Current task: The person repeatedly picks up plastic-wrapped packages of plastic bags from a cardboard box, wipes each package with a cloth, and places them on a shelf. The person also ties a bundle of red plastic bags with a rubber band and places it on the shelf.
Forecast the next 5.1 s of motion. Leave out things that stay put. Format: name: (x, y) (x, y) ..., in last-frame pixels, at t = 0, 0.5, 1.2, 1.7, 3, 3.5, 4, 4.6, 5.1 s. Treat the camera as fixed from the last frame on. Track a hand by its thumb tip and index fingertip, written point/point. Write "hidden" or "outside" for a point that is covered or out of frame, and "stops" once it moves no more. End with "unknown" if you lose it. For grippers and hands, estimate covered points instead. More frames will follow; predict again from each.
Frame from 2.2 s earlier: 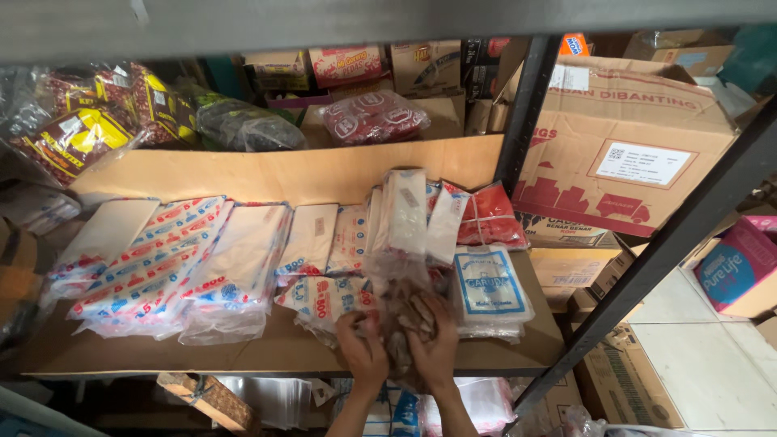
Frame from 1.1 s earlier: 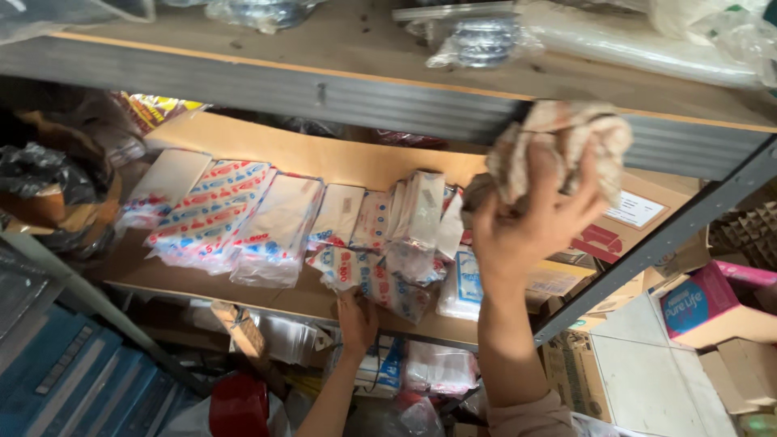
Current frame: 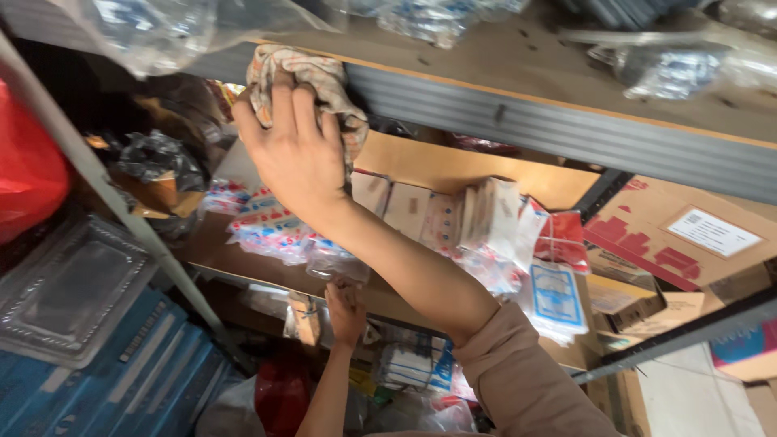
dirty beige cloth: (306, 97) (171, 90) (93, 95) (239, 290) (463, 377) (526, 329) (418, 334) (438, 315) (329, 290)
left hand: (360, 287)/(347, 278) (313, 278)/(297, 269) (297, 277)/(282, 269) (319, 314)/(317, 308) (423, 341)/(417, 339) (402, 318)/(402, 318) (371, 311)/(370, 312) (300, 321)/(302, 322) (265, 336)/(259, 336)
right hand: (264, 118)/(257, 101) (115, 81)/(113, 74) (97, 142)/(87, 130) (229, 318)/(210, 314) (483, 371)/(485, 366) (539, 338)/(553, 342) (434, 337)/(447, 330) (443, 330)/(466, 338) (340, 298)/(361, 305)

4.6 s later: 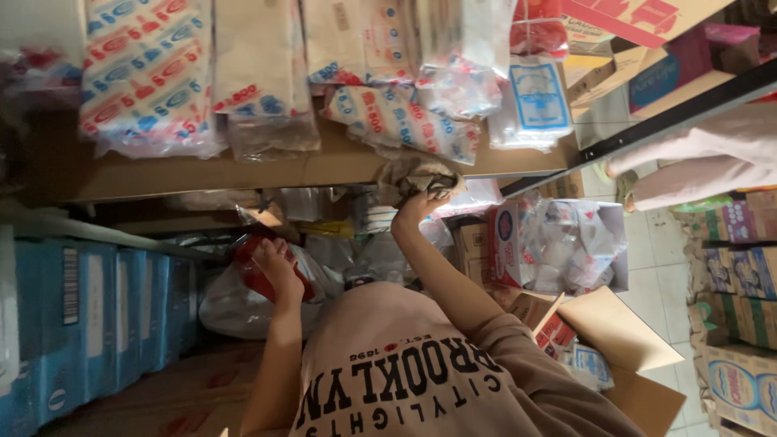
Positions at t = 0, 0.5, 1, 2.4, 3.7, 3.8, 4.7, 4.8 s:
dirty beige cloth: (416, 178) (273, 206) (233, 232) (99, 238) (523, 249) stops
left hand: (264, 243)/(266, 240) (233, 277)/(224, 275) (228, 284)/(223, 279) (94, 219)/(79, 221) (453, 243)/(449, 218) (504, 275)/(510, 249) (574, 369)/(582, 358) (577, 368)/(584, 357)
right hand: (425, 191)/(449, 190) (300, 202)/(326, 196) (260, 219)/(263, 198) (323, 242)/(325, 219) (463, 256)/(465, 239) (493, 276)/(495, 260) (587, 375)/(595, 385) (603, 386)/(624, 410)

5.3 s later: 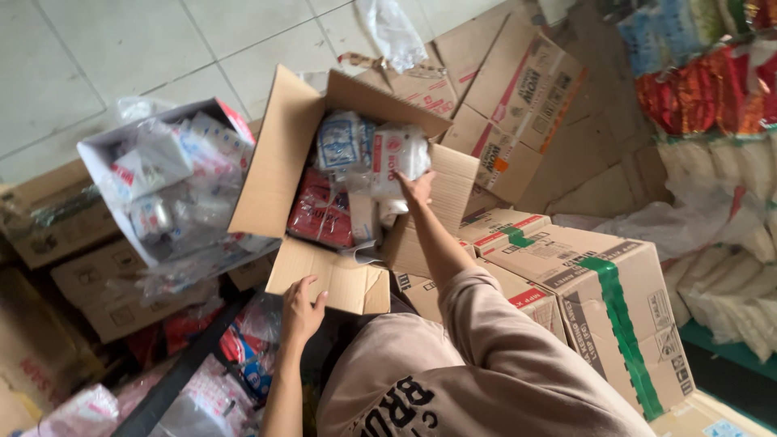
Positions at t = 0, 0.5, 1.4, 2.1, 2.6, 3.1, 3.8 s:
white BOYO plastic bag package: (398, 161) (386, 207) outside outside outside outside outside
left hand: (325, 294)/(314, 278) (328, 303)/(317, 290) outside outside outside outside outside
right hand: (393, 173)/(425, 169) (393, 226)/(396, 203) outside outside outside outside outside

